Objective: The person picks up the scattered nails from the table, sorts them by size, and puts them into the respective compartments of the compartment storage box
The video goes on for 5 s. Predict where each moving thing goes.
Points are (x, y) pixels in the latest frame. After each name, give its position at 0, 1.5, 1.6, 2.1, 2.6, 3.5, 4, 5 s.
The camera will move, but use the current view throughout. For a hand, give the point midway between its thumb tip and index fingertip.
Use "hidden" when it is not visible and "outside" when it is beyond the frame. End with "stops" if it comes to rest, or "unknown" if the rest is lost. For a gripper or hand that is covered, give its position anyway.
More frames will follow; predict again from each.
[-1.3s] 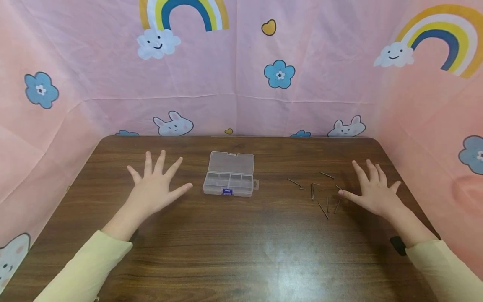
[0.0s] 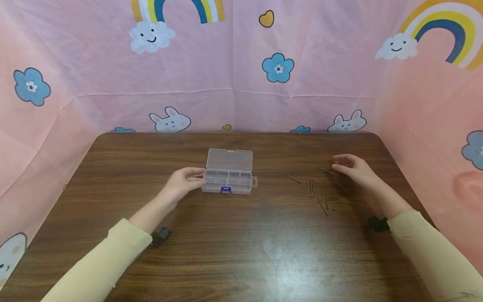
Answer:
metal nail: (327, 171) (325, 167) (325, 166) (312, 157) (286, 157) (249, 168) (242, 174) (239, 179)
right hand: (325, 161) (321, 169) (321, 169) (307, 159) (283, 159) (247, 167) (239, 173) (236, 176)

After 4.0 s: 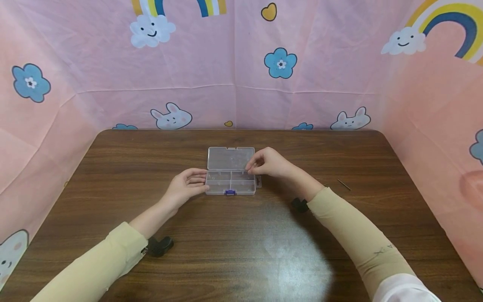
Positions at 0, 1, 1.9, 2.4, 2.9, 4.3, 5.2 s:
metal nail: (296, 177) (296, 177) (296, 177) (296, 177) (293, 174) (291, 174) (280, 171)
right hand: (240, 171) (237, 173) (266, 166) (283, 169) (288, 176) (288, 176) (278, 172)

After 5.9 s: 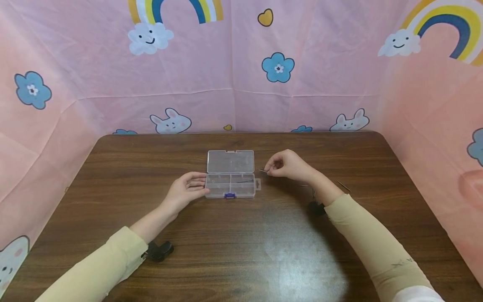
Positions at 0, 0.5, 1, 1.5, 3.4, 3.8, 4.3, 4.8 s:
metal nail: (263, 171) (250, 173) (242, 176) stops
right hand: (260, 172) (248, 174) (240, 175) (236, 177) (277, 164) (299, 166) (317, 175) (331, 181)

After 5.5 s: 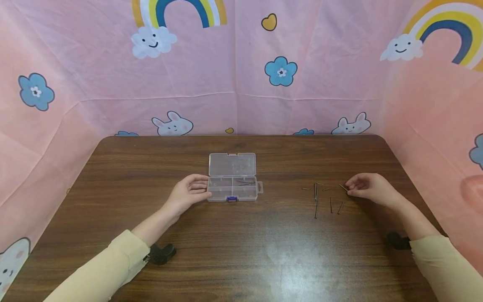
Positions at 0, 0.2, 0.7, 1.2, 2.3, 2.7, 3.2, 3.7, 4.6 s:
metal nail: (345, 188) (344, 188) (345, 187) (344, 187) (302, 171) (286, 168) (267, 166) (252, 170) (242, 180)
right hand: (339, 189) (339, 190) (339, 189) (337, 188) (297, 173) (282, 169) (263, 167) (248, 171) (236, 179)

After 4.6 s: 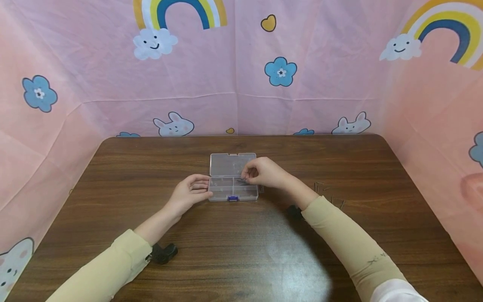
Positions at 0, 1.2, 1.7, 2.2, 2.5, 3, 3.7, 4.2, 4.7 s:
right hand: (237, 179) (264, 170) (286, 169) (306, 176) (315, 183) (329, 192) (335, 203) stops

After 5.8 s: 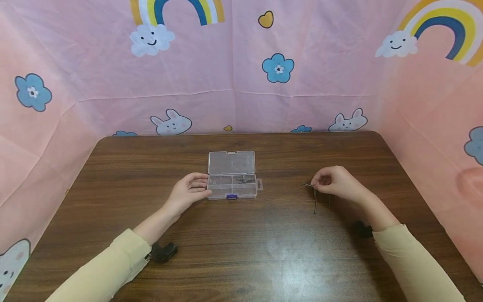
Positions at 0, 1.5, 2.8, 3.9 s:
metal nail: (309, 185) (260, 176) (243, 179) (246, 181)
right hand: (306, 186) (259, 178) (240, 178) (270, 170)

